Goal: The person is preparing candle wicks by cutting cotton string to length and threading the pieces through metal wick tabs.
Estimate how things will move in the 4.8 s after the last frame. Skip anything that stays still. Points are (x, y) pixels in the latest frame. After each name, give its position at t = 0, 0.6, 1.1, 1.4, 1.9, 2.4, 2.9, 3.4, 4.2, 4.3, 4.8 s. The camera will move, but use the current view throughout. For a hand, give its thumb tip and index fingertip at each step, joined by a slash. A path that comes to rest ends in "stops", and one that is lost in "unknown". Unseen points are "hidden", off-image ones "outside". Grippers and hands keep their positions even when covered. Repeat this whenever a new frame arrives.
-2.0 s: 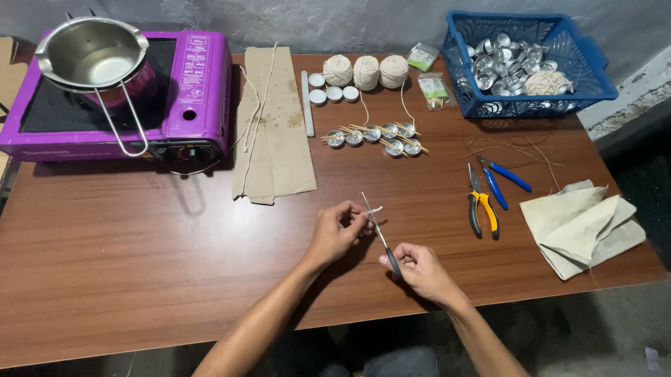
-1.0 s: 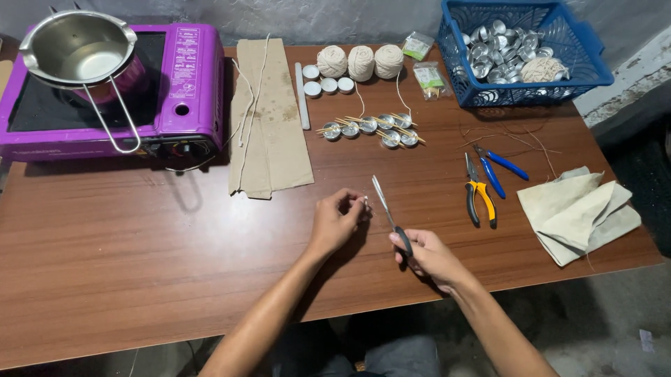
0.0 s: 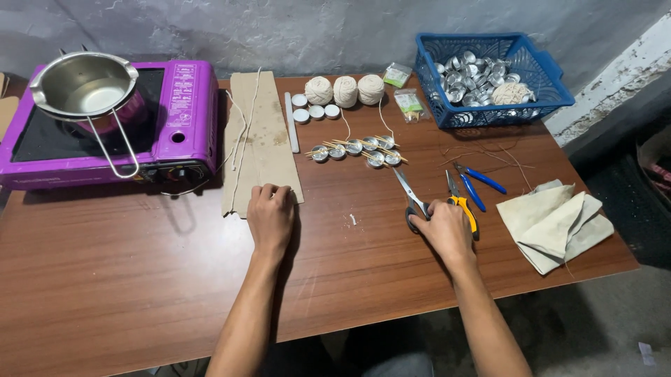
black-handled scissors: (415, 201) (413, 201) (432, 196) stops
short white wick piece: (304, 195) (292, 196) (296, 198) (282, 193) stops
left hand: (288, 195)/(288, 192) (287, 197)/(292, 188) (295, 202)/(300, 190) (351, 274)/(378, 237) (626, 319)/(596, 297) unknown
right hand: (412, 220)/(429, 216) (411, 216)/(423, 207) (427, 212)/(440, 209) (426, 205)/(441, 204) (421, 210)/(438, 205) (430, 208)/(443, 202) (430, 149)/(424, 135) (420, 134)/(416, 118) (423, 136)/(419, 123) (422, 135)/(419, 121) (416, 132)/(422, 128)

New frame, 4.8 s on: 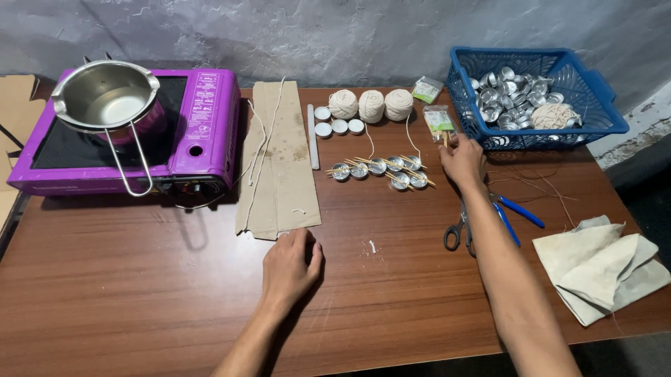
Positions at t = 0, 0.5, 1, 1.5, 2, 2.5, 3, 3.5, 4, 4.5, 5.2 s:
pair of wooden toothpicks: (446, 139) (447, 142) (454, 169) (372, 225) (370, 228) (369, 231) (369, 225) (369, 227) (364, 219) stops
left hand: (316, 247)/(310, 245) (317, 247)/(309, 244) (316, 244)/(309, 241) (358, 231)/(358, 209) (358, 230)/(366, 224) (361, 232)/(367, 229) (360, 231)/(365, 229) (360, 231)/(366, 228) (355, 228)/(360, 222) stops
right hand: (444, 149)/(450, 146) (445, 154)/(448, 156) (452, 178)/(457, 178) (386, 227)/(381, 222) (382, 230)/(376, 226) (380, 231)/(374, 226) (378, 227)/(376, 217) (379, 227)/(376, 219) (377, 231)/(387, 217) (382, 224)/(378, 209) (379, 225)/(375, 218)

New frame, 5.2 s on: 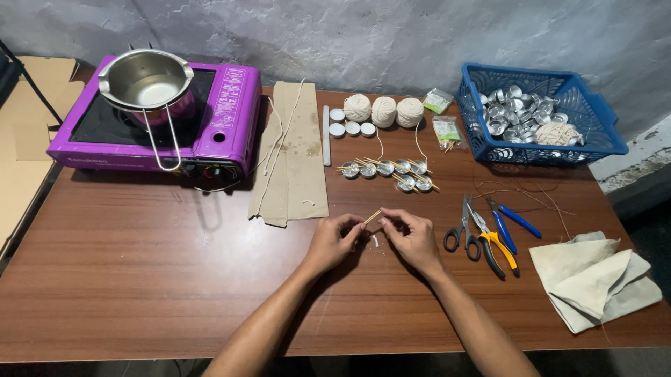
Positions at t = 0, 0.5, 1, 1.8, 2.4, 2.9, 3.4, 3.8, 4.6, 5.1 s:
short white wick piece: (375, 241) (375, 241) (375, 241) (386, 216) (385, 218) (383, 220) (381, 221) (380, 223) (376, 229) (372, 237)
pair of wooden toothpicks: (371, 218) (371, 219) (368, 218) (374, 224) (374, 224) (372, 225) (372, 226) (373, 227) (374, 229) (370, 236)
left hand: (363, 226)/(366, 222) (363, 226)/(366, 223) (361, 224)/(364, 221) (365, 232)/(370, 230) (365, 232)/(370, 230) (366, 232)/(370, 229) (365, 231)/(370, 229) (365, 231)/(369, 232) (362, 234)/(368, 234) (360, 239)/(366, 241)
right hand: (384, 223)/(381, 216) (383, 223)/(379, 215) (374, 248)/(379, 236) (388, 218)/(384, 214) (387, 220)/(382, 217) (386, 221)/(382, 218) (381, 224)/(379, 217) (377, 228)/(378, 219) (376, 236)/(376, 211) (383, 237)/(378, 233)

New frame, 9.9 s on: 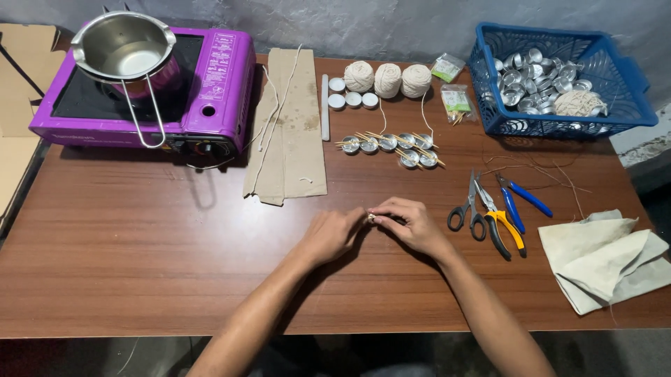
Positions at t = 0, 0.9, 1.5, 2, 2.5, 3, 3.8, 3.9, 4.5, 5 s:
short white wick piece: (371, 218) (371, 221) (374, 219) (372, 222) (369, 218) (382, 227) (382, 236) (382, 235) (376, 229) (375, 228)
pair of wooden toothpicks: (370, 218) (370, 221) (376, 219) (375, 221) (372, 217) (385, 226) (381, 235) (381, 235) (381, 228) (377, 228)
thin copper wire: hidden hidden hidden (548, 170) (558, 170) (449, 251) hidden hidden hidden hidden
left hand: (362, 223)/(357, 227) (356, 232)/(359, 226) (363, 231)/(361, 228) (363, 231)/(363, 229) (362, 229)/(362, 228) (376, 238)/(370, 240) (377, 242)/(372, 242) (377, 241)/(372, 240) (371, 230)/(370, 240) (371, 227)/(372, 239)
right hand: (376, 218)/(368, 213) (374, 222)/(367, 219) (383, 222)/(378, 212) (484, 166)/(490, 163) (503, 164)/(507, 166) (398, 241)/(398, 244) (382, 238)/(377, 230) (382, 236)/(376, 228) (389, 231)/(384, 226) (385, 231)/(380, 225)

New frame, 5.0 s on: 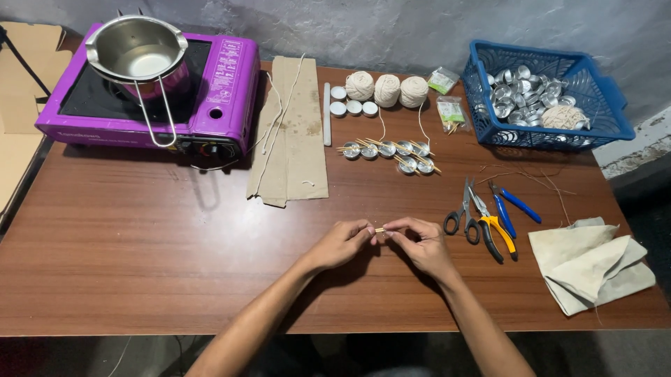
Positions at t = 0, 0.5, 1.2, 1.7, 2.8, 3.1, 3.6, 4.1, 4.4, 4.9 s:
short white wick piece: (377, 230) (378, 230) (378, 228) (378, 233) (384, 233) (382, 231) (371, 216) (373, 219) (376, 224) (377, 226)
pair of wooden toothpicks: (380, 230) (379, 229) (379, 228) (380, 232) (384, 232) (382, 230) (376, 214) (378, 218) (381, 222) (382, 224)
thin copper wire: hidden hidden hidden hidden hidden hidden hidden (455, 343) (424, 333) (408, 310)
left hand: (374, 229)/(375, 241) (375, 230)/(375, 241) (373, 228)/(372, 240) (372, 230)/(367, 243) (371, 243)/(371, 239) (369, 240)/(371, 238) (365, 225)/(363, 228) (368, 229)/(366, 233) (370, 231)/(367, 236) (372, 234)/(369, 238)
right hand: (387, 233)/(382, 227) (383, 231)/(378, 227) (384, 232)/(379, 225) (385, 233)/(379, 229) (386, 234)/(377, 230) (383, 232)/(376, 228) (414, 224)/(408, 204) (413, 233)/(400, 239) (419, 240)/(409, 240) (420, 236)/(416, 229)

